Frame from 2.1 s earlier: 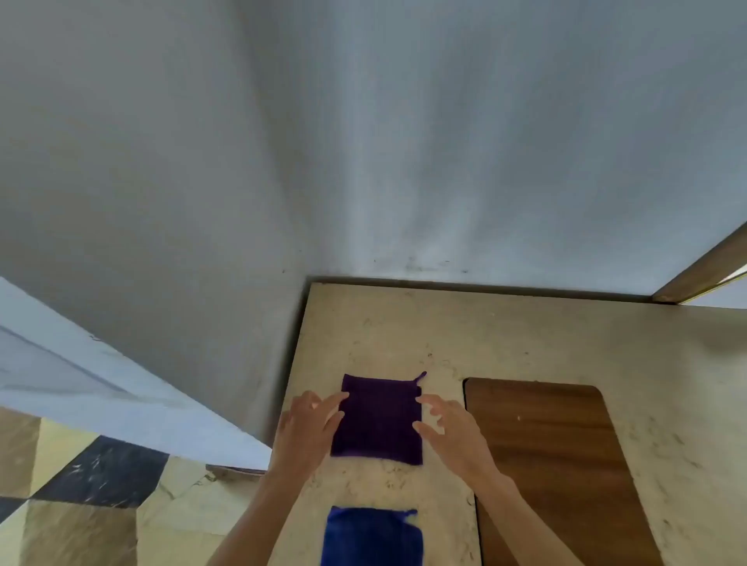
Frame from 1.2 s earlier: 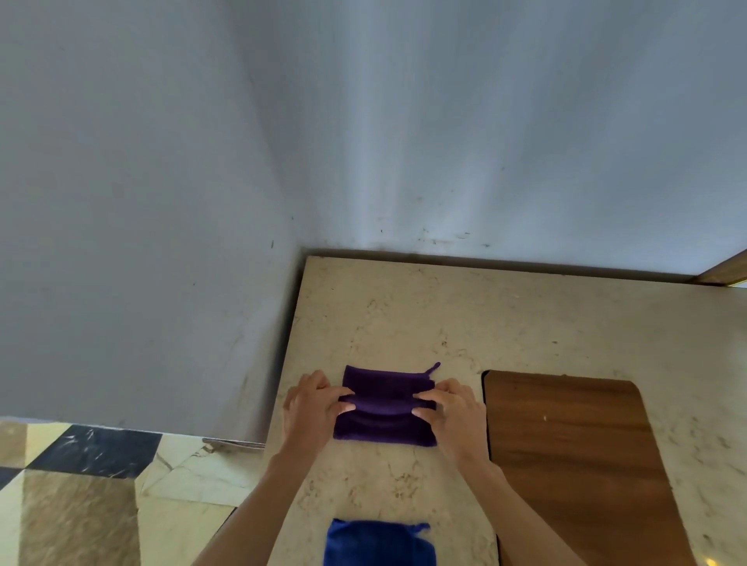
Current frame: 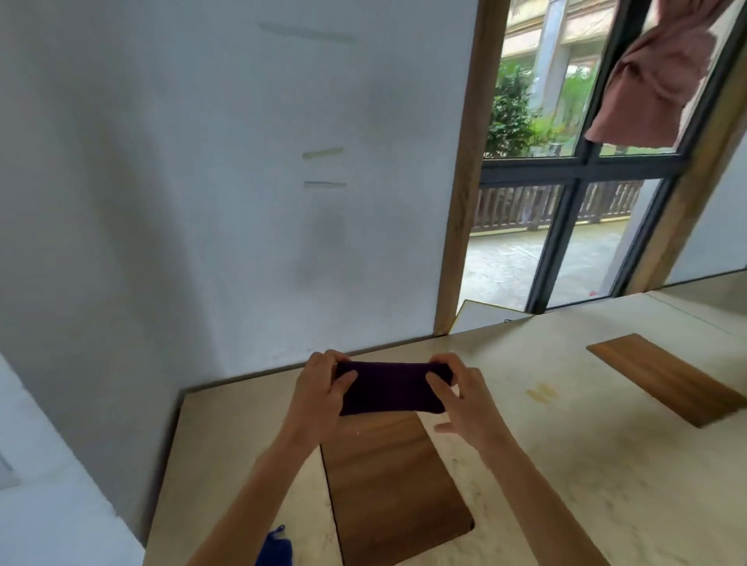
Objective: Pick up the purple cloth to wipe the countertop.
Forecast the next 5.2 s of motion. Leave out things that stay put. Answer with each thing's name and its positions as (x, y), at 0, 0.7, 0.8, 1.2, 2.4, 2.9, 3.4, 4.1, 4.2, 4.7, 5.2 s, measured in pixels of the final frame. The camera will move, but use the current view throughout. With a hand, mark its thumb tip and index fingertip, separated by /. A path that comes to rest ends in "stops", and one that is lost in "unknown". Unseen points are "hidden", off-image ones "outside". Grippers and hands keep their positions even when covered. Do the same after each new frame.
purple cloth: (392, 386) (721, 423) (714, 413) (659, 392) (587, 428) (585, 432) (535, 384) (612, 439) (612, 438) (519, 348) (594, 448)
left hand: (349, 370)/(354, 363) (658, 401)/(664, 399) (660, 393)/(664, 391) (624, 380)/(628, 379) (568, 439)/(567, 439) (512, 426)/(496, 413) stops
right hand: (429, 373)/(424, 366) outside (746, 410)/(743, 401) (677, 385)/(672, 381) (613, 432)/(609, 430) (567, 443)/(551, 422) (519, 393)/(507, 377) (597, 455)/(575, 434) (599, 456)/(576, 434) (502, 350)/(495, 340) (579, 466)/(556, 442)

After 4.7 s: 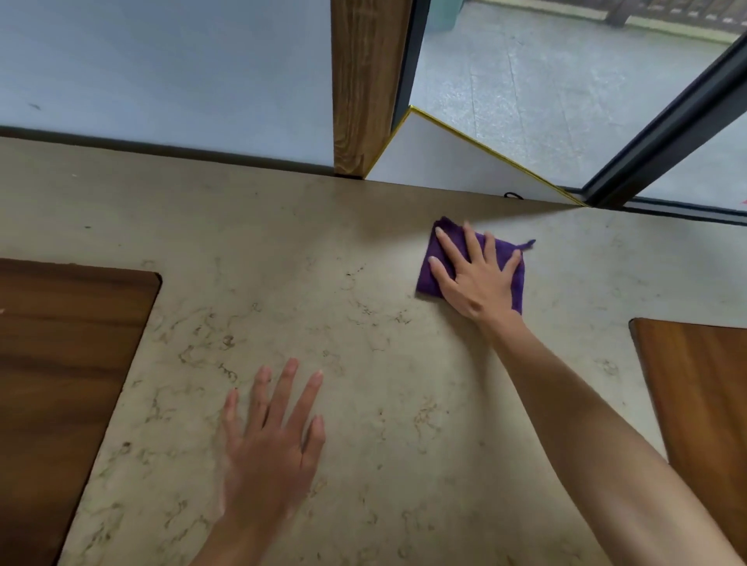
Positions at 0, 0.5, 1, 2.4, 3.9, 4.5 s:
purple cloth: (473, 267) (440, 548) (489, 311) (489, 520) hidden hidden
left hand: (313, 421)/(310, 376) (311, 421)/(309, 375) (313, 420)/(310, 375) (442, 522)/(439, 465) unknown
right hand: (435, 257)/(442, 227) (374, 559)/(376, 489) (450, 307)/(452, 272) (519, 545)/(514, 481) unknown

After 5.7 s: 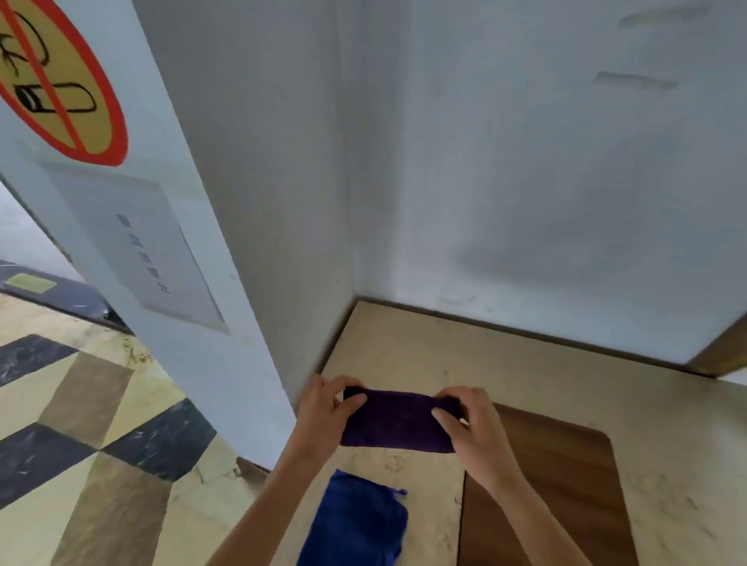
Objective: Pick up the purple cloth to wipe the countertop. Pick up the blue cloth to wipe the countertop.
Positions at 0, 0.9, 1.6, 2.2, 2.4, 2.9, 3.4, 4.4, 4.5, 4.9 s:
blue cloth: (355, 524) (355, 524) (354, 536) (360, 514) (368, 464) (376, 316) (422, 306) hidden hidden outside
left hand: (360, 392)/(369, 392) (346, 418)/(349, 421) (327, 543)/(339, 503) (334, 499)/(335, 493) (339, 446)/(345, 446) (341, 289)/(343, 279) (370, 250)/(371, 236) unknown
right hand: (435, 410)/(431, 401) (408, 433)/(420, 424) (360, 557)/(372, 518) (375, 526)/(380, 512) (385, 472)/(386, 458) (410, 315)/(416, 299) (483, 299)/(494, 271) unknown

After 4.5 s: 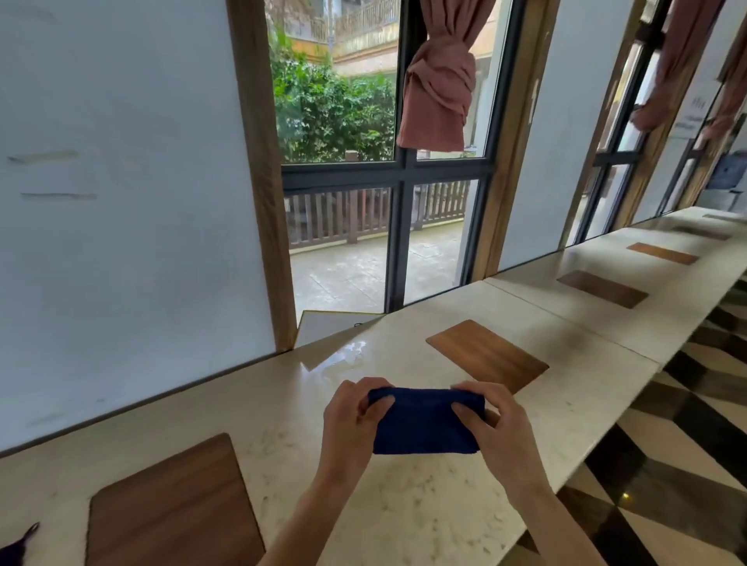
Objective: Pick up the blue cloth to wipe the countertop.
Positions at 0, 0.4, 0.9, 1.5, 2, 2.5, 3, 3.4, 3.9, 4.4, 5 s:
blue cloth: (425, 420) (424, 403) (391, 412) (402, 443) (360, 436) (304, 378) (397, 457) (329, 360) (391, 420) (381, 382) (394, 357)
left hand: (383, 398)/(396, 388) (397, 390)/(404, 380) (377, 420)/(378, 413) (348, 449)/(338, 444) (312, 455)/(299, 439) (312, 455)/(299, 437) (312, 451)/(299, 436) (312, 456)/(298, 440) (313, 450)/(299, 435) (311, 454)/(296, 442) (308, 462)/(293, 448)
right hand: (458, 405)/(454, 389) (442, 388)/(436, 378) (404, 404)/(402, 388) (392, 442)/(384, 441) (348, 447)/(337, 432) (292, 386)/(285, 377) (388, 471)/(372, 455) (319, 365)/(312, 357) (384, 433)/(371, 417) (373, 389)/(364, 376) (386, 363)/(378, 354)

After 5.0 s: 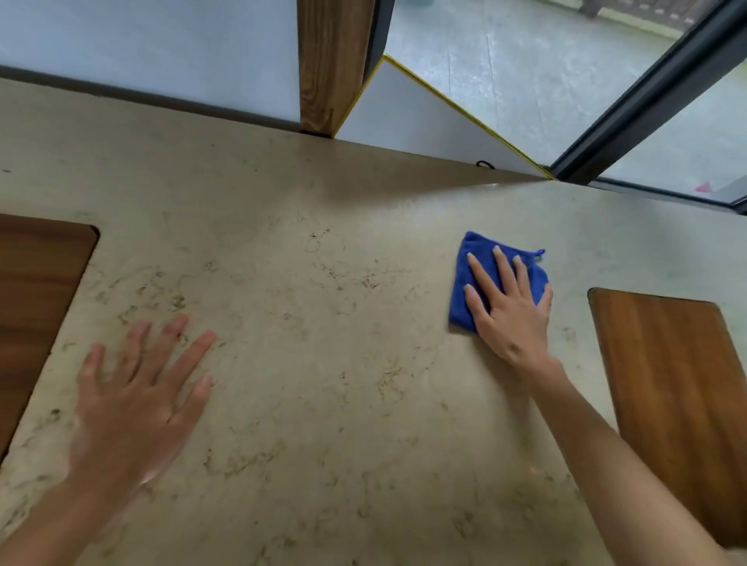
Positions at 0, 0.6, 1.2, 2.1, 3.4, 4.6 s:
blue cloth: (498, 285) (522, 362) (352, 318) (369, 455) outside hidden
left hand: (199, 379)/(197, 332) (194, 378)/(196, 334) (198, 380)/(200, 333) (212, 382)/(213, 340) unknown
right hand: (472, 289)/(474, 257) (496, 368)/(496, 330) (316, 332)/(313, 293) (373, 442)/(374, 392) outside unknown

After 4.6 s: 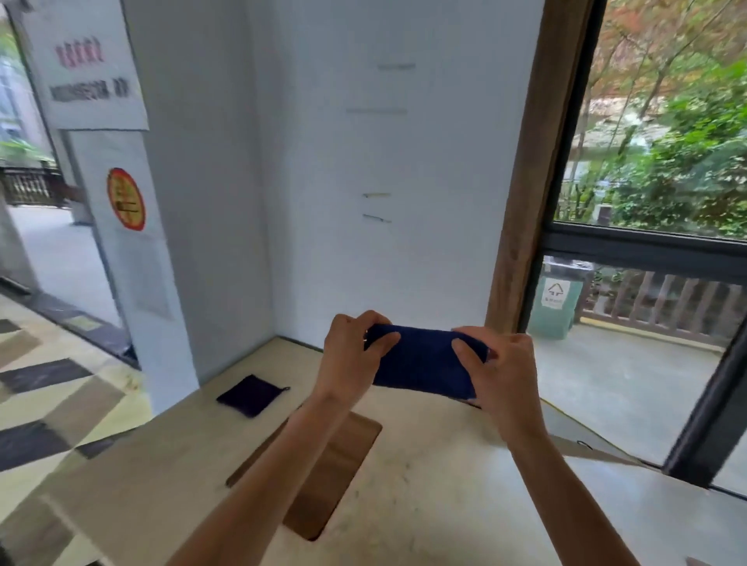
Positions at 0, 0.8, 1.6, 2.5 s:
blue cloth: (423, 361) (116, 359) (206, 396) (186, 445)
left hand: (392, 330)/(393, 331) (88, 336)/(96, 335) (196, 382)/(200, 381) (165, 449)/(161, 445)
right hand: (460, 341)/(454, 329) (145, 347)/(141, 339) (225, 390)/(226, 389) (190, 457)/(209, 448)

